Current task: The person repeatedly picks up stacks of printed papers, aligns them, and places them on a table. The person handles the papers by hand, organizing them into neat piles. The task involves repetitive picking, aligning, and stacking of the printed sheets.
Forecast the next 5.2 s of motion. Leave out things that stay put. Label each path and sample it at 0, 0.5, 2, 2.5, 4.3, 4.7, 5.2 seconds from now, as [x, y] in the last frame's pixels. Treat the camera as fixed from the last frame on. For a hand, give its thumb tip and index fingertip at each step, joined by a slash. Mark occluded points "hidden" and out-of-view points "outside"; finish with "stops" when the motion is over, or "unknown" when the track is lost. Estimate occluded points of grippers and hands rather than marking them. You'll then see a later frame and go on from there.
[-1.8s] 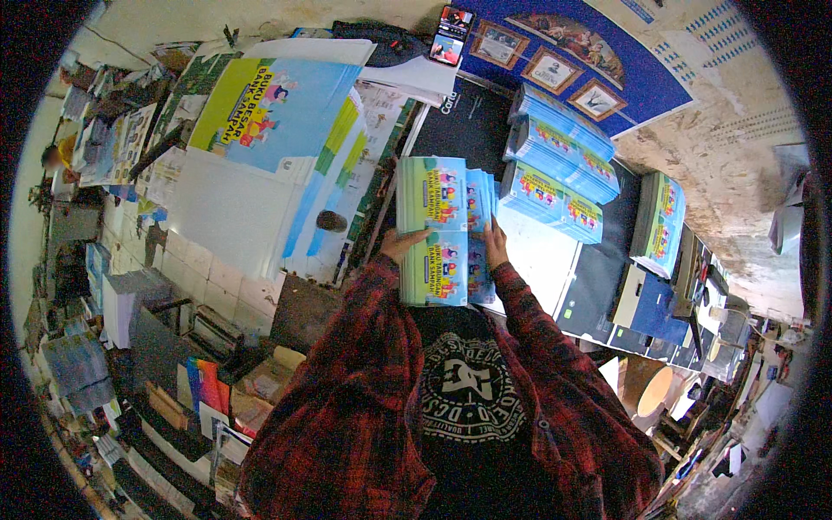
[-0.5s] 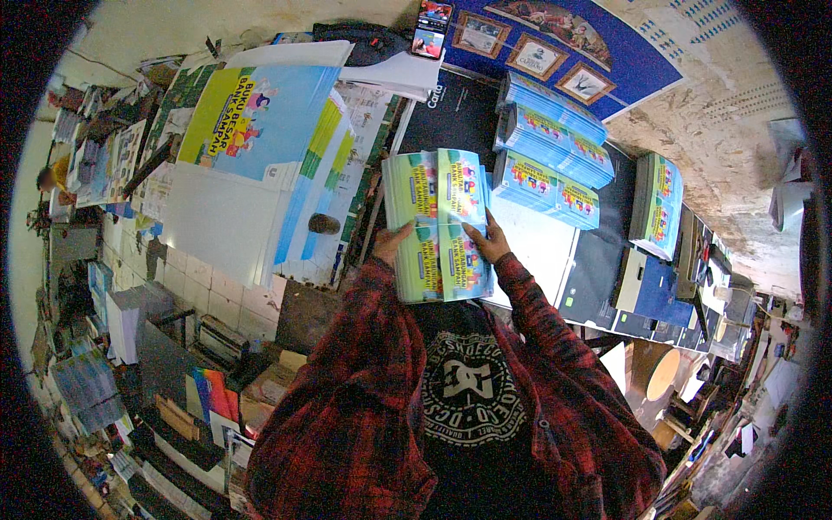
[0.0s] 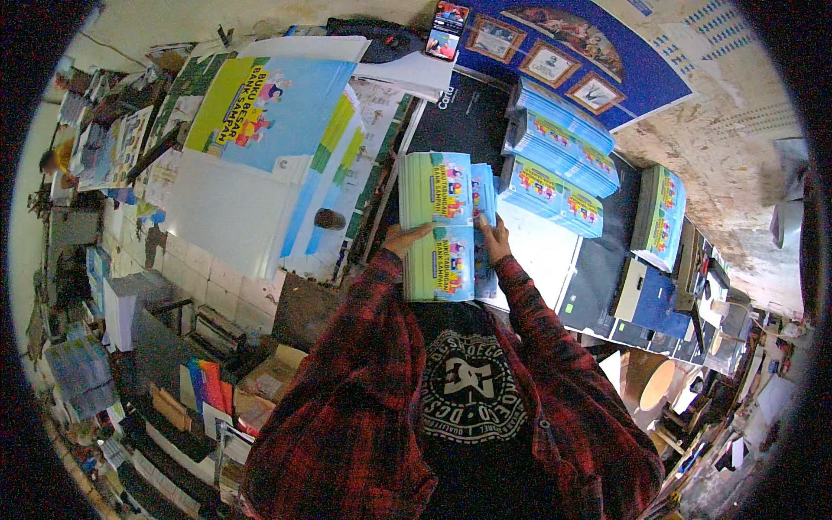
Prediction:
left hand: [426, 228]/[426, 225] [433, 227]/[432, 225] [419, 224]/[427, 224] [403, 223]/[411, 217] [427, 222]/[428, 217] [423, 224]/[425, 220] [393, 230]/[398, 220]
right hand: [473, 228]/[490, 209] [468, 231]/[488, 212] [453, 227]/[471, 199] [472, 221]/[489, 195] [457, 224]/[482, 210] [458, 228]/[485, 214] [463, 228]/[474, 205]

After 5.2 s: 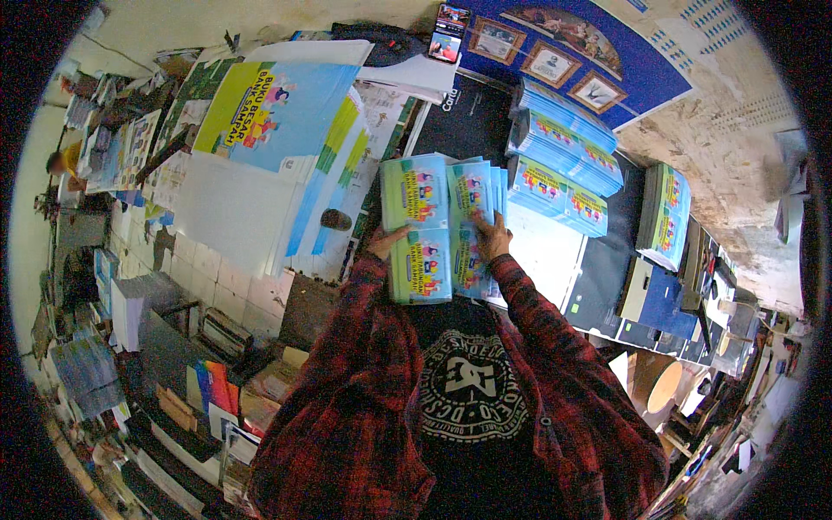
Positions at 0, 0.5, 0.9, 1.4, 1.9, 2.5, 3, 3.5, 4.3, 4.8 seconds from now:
left hand: [399, 231]/[403, 222] [424, 222]/[431, 223] [392, 223]/[400, 215] [418, 231]/[421, 220] [424, 220]/[433, 221] [376, 227]/[385, 224] [409, 231]/[416, 225] [420, 224]/[430, 225] [432, 225]/[431, 226] [430, 224]/[432, 224]
right hand: [467, 229]/[478, 205] [455, 229]/[483, 209] [468, 225]/[488, 218] [469, 226]/[470, 209] [455, 233]/[477, 215] [464, 240]/[455, 217] [460, 238]/[465, 214] [452, 233]/[471, 219] [457, 227]/[469, 227] [470, 217]/[469, 228]

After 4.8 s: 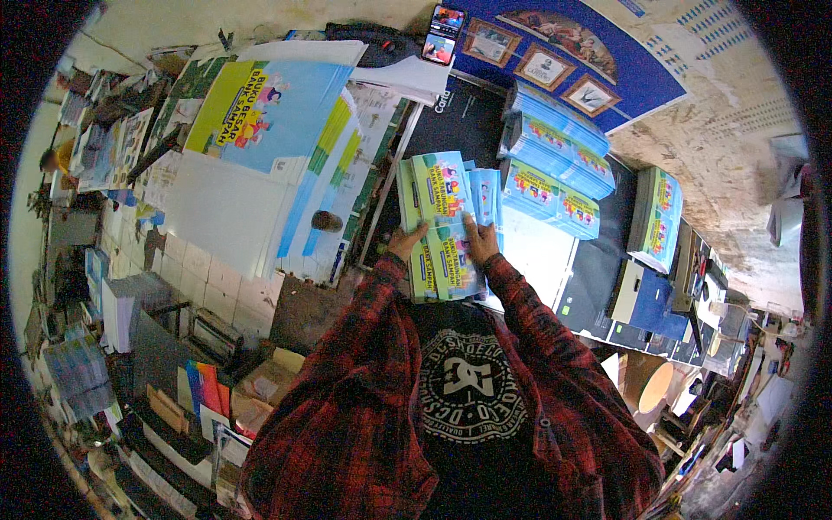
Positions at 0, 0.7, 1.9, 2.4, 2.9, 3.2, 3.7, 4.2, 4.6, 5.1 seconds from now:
left hand: [422, 226]/[424, 226] [416, 224]/[419, 224] [411, 222]/[416, 219] [389, 224]/[390, 212] [412, 219]/[422, 215] [432, 224]/[432, 217] [397, 222]/[405, 216] [426, 222]/[428, 217] [428, 216]/[425, 213] [424, 213]/[427, 211]
right hand: [463, 220]/[461, 231] [454, 223]/[455, 233] [455, 223]/[462, 222] [464, 223]/[475, 219] [465, 237]/[464, 213] [449, 235]/[476, 199] [457, 230]/[484, 199] [462, 226]/[485, 196] [459, 226]/[490, 197] [462, 226]/[476, 226]

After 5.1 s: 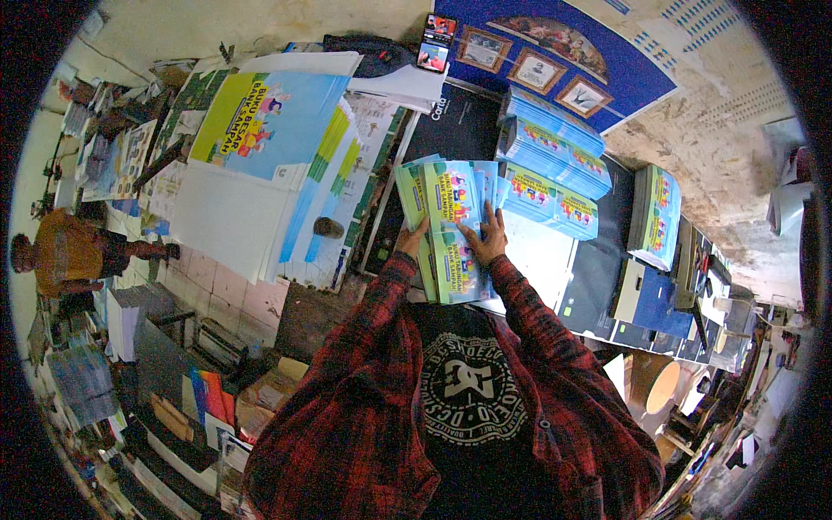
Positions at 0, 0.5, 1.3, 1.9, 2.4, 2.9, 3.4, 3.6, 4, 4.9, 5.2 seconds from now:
left hand: [423, 218]/[426, 217] [387, 221]/[396, 217] [392, 223]/[398, 219] [439, 217]/[444, 220] [375, 220]/[380, 214] [442, 224]/[442, 224] [378, 223]/[386, 218] [396, 217]/[402, 210] [444, 219]/[445, 213] [418, 221]/[423, 214] [444, 219]/[446, 221]
right hand: [460, 230]/[475, 230] [472, 228]/[491, 206] [459, 228]/[486, 202] [463, 230]/[492, 200] [464, 232]/[487, 201] [464, 233]/[488, 203] [465, 230]/[485, 201] [470, 232]/[477, 210] [464, 233]/[477, 220] [468, 228]/[477, 213] [463, 229]/[488, 204]

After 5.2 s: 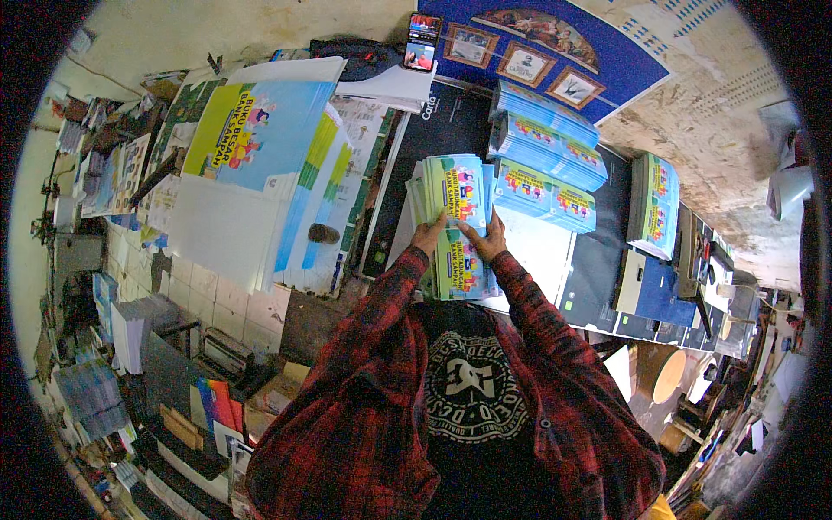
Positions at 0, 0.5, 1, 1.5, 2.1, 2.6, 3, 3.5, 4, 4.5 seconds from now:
stack of blue and green printed booklets: [455, 226] [448, 229] [451, 228] [436, 226] [453, 227] [459, 231] [446, 229] [445, 229] [444, 229] [438, 228]
left hand: [445, 219]/[448, 221] [431, 224]/[436, 220] [416, 212]/[430, 217] [411, 229]/[415, 216] [410, 221]/[415, 218] [448, 240]/[415, 217] [442, 237]/[417, 225] [427, 236]/[426, 231] [427, 245]/[423, 237] [435, 254]/[435, 243]
right hand: [465, 229]/[489, 204] [473, 224]/[492, 205] [466, 229]/[483, 207] [471, 232]/[465, 210] [472, 224]/[491, 199] [480, 224]/[505, 201] [456, 230]/[484, 203] [463, 233]/[480, 224] [443, 238]/[453, 233] [453, 236]/[469, 207]

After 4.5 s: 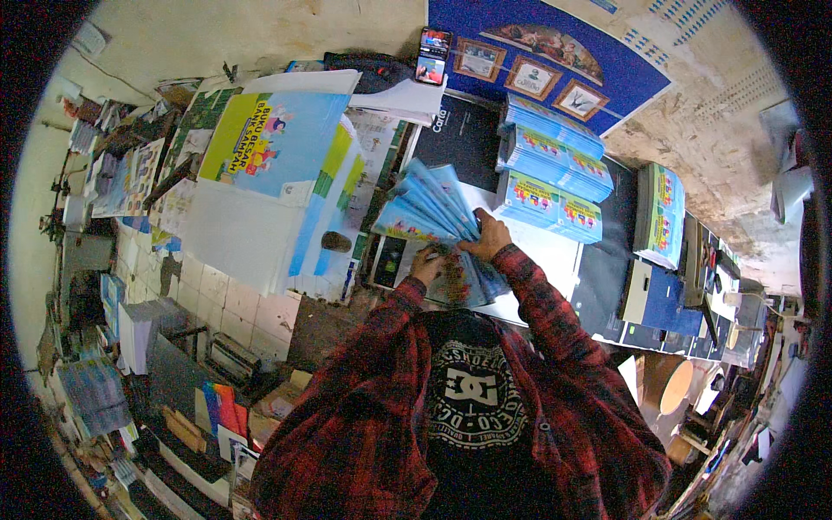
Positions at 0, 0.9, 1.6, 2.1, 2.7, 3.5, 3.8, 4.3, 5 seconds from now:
stack of blue and green printed booklets: [446, 238] [465, 247] [475, 249] [472, 254] [476, 245] [476, 249] [477, 262] [477, 262] [470, 258]
left hand: [443, 264]/[443, 253] [436, 257]/[449, 229] [453, 266]/[467, 216] [450, 268]/[452, 236] [476, 258]/[470, 220] [477, 249]/[467, 217] [474, 250]/[462, 228] [457, 241]/[447, 228] [398, 207]/[417, 216]
right hand: [461, 245]/[476, 217] [465, 269]/[469, 233] [481, 239]/[498, 203] [494, 278]/[491, 235] [486, 284]/[490, 229] [486, 250]/[505, 222] [503, 246]/[515, 238] [516, 255]/[523, 247] [562, 250]/[535, 248]

